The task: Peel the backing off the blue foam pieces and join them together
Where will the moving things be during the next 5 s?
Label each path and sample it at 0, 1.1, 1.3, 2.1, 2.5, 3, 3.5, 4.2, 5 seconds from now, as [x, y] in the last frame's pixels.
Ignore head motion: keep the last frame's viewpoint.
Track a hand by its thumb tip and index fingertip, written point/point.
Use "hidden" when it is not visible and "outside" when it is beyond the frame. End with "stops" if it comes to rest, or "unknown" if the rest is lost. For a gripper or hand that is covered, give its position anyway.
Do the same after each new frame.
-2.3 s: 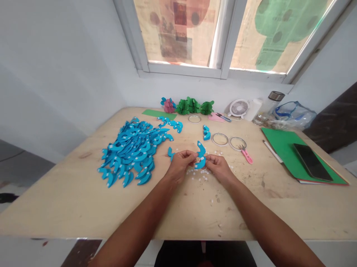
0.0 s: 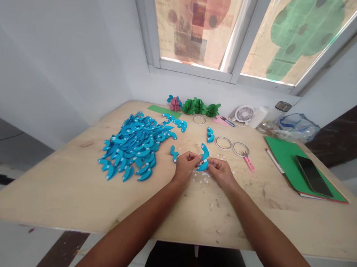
right hand: [205, 165]/[201, 166] [209, 162]/[207, 166] [207, 163]/[207, 166] [206, 165]/[206, 168] [212, 160]/[208, 161] [208, 166]/[206, 167] stops

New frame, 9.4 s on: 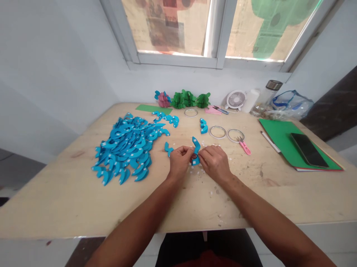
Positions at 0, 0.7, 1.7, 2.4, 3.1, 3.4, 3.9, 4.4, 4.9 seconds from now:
joined blue foam crescents: [196, 152] [198, 152] [202, 154] [205, 157] stops
left hand: [195, 148]/[195, 153] [196, 149]/[196, 153] [201, 150]/[200, 155] [205, 153]/[204, 158] [205, 154]/[204, 159] [205, 154]/[203, 160] [204, 155]/[204, 161] [202, 153]/[202, 159] [202, 153]/[202, 159]
right hand: [202, 155]/[200, 159] [204, 155]/[203, 157] [203, 149]/[202, 150] [205, 148]/[205, 149] [206, 148]/[205, 150] [206, 148]/[205, 150] [207, 146]/[207, 149] [206, 147]/[203, 149] [205, 148]/[203, 149]

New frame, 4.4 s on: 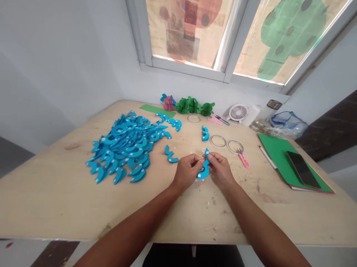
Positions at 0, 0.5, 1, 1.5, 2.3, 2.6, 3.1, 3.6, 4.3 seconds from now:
left hand: [204, 161]/[203, 167] [204, 161]/[203, 167] [206, 160]/[204, 166] [206, 164]/[204, 169] [205, 161]/[204, 167] [201, 159]/[201, 155] [199, 159]/[200, 158] stops
right hand: [208, 156]/[205, 158] [208, 157]/[205, 157] [208, 156]/[205, 158] [208, 156]/[205, 159] [207, 158]/[203, 160] [206, 159]/[201, 157] [204, 162]/[198, 159] [204, 163]/[196, 161] [203, 164]/[198, 164]

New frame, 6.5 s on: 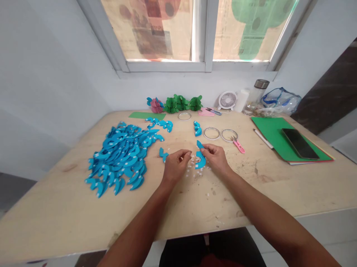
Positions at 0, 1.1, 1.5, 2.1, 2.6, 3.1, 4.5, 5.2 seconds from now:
joined blue foam crescents: [200, 155] [193, 148] [195, 146] [197, 144] [196, 144] stops
right hand: [200, 150]/[197, 149] [196, 154]/[197, 158] [195, 155]/[197, 159] [197, 154]/[200, 157] [197, 155]/[200, 159] [197, 156]/[201, 160] [197, 156]/[203, 161] [198, 156]/[200, 160]

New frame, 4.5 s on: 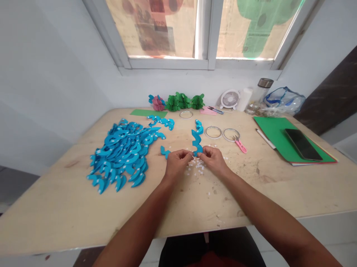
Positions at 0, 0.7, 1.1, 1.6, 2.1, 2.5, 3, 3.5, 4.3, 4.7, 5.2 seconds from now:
joined blue foam crescents: [197, 144] [196, 143] [194, 145] [194, 145] [198, 143] [201, 141] [201, 141] [197, 143] [194, 147] [190, 149] [195, 148]
left hand: [192, 155]/[193, 158] [194, 155]/[195, 157] [195, 155]/[195, 159] [195, 156]/[195, 159] [193, 155]/[194, 158] [195, 160]/[196, 161] [191, 156]/[190, 161] [195, 155]/[196, 154] [189, 149]/[192, 150] [189, 149]/[189, 151] [183, 147]/[185, 147]
right hand: [199, 155]/[205, 160] [200, 155]/[202, 159] [198, 155]/[198, 158] [198, 156]/[199, 159] [198, 153]/[200, 157] [200, 151]/[203, 156] [200, 150]/[204, 155] [197, 154]/[199, 157] [194, 159]/[196, 162] [192, 158]/[194, 161] [196, 156]/[195, 156]

